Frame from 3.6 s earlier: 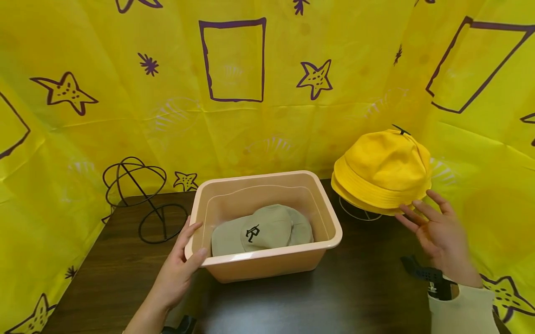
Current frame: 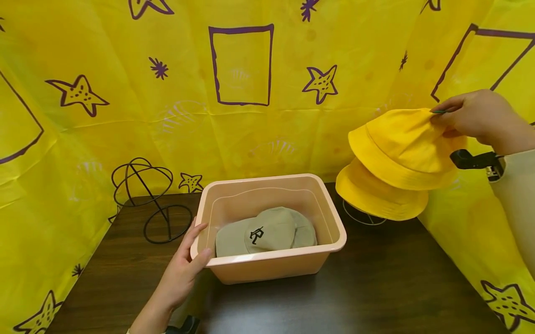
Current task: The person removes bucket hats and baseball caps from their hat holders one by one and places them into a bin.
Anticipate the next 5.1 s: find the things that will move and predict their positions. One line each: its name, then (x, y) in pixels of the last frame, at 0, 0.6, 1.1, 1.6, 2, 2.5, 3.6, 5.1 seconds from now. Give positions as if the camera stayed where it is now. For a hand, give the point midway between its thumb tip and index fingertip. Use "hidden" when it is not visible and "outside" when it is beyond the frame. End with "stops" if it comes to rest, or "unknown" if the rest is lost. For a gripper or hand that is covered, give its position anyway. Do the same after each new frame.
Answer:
yellow bucket hat with green sprout: (405, 148) (404, 116) (340, 134) (267, 155) (250, 194) (273, 204) (257, 226) (249, 233)
right hand: (432, 115) (435, 78) (371, 88) (308, 113) (284, 155) (291, 170) (256, 225) (256, 247)

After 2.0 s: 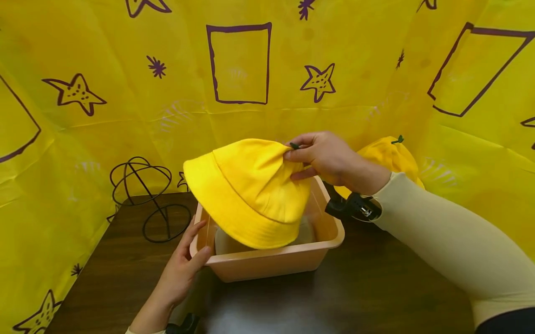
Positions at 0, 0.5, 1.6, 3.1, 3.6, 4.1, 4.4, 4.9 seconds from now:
yellow bucket hat with green sprout: (249, 191) (271, 202) (256, 224) (248, 231) (247, 229) (256, 227) (265, 226) (265, 226)
right hand: (282, 153) (289, 167) (255, 222) (255, 245) (255, 243) (266, 230) (279, 214) (327, 187)

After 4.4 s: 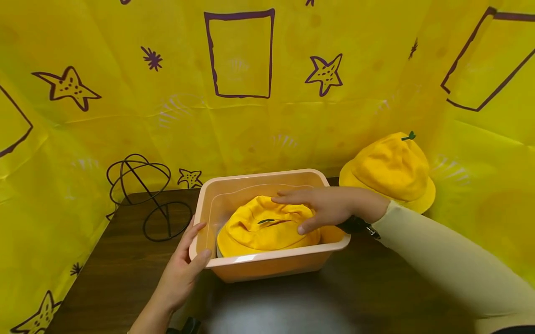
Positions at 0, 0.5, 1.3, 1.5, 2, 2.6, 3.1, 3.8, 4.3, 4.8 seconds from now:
yellow bucket hat with green sprout: (390, 171) (390, 171) (390, 171) (390, 171) (390, 171) (390, 171) (393, 182) (394, 178) (404, 165) (429, 149)
right hand: (282, 216) (334, 188) (432, 145) (432, 143) (414, 142) (397, 142) (396, 146) (406, 142) (430, 128) (463, 107)

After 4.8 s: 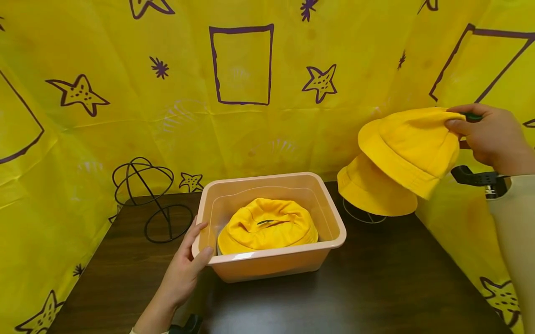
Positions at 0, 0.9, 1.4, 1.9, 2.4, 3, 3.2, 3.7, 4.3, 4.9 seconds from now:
yellow bucket hat with green sprout: (411, 148) (424, 129) (398, 129) (364, 137) (322, 150) (280, 177) (276, 184) (272, 204) (268, 213) (268, 216)
right hand: (447, 113) (469, 84) (441, 81) (396, 93) (345, 108) (295, 140) (288, 150) (276, 172) (265, 185) (262, 191)

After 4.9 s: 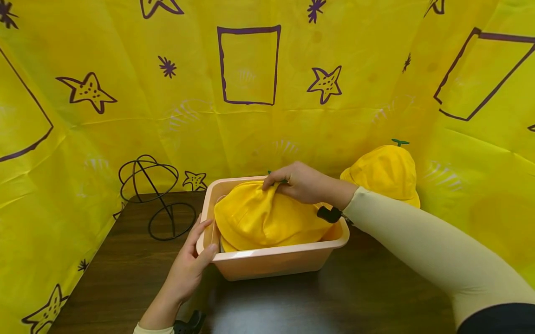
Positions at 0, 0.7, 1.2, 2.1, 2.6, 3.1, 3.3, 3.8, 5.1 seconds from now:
yellow bucket hat with green sprout: (271, 216) (271, 219) (261, 222) (255, 226) (250, 228) (248, 231) (247, 231) (246, 229) (269, 224)
right hand: (266, 191) (272, 204) (261, 215) (254, 235) (255, 238) (255, 243) (254, 243) (253, 242) (276, 227)

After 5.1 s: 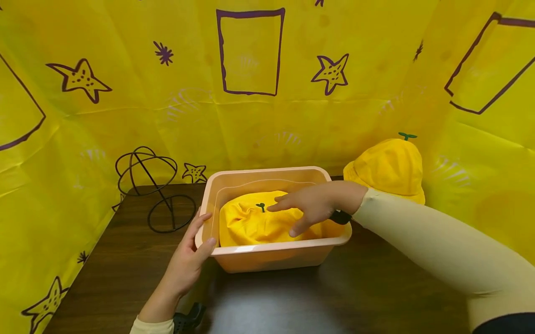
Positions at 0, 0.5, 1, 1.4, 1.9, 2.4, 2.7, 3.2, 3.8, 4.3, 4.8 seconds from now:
right hand: (276, 223) (320, 184) (410, 157) (432, 146) (421, 137) (407, 137) (399, 141) (391, 146) (391, 151) (391, 150) (393, 146)

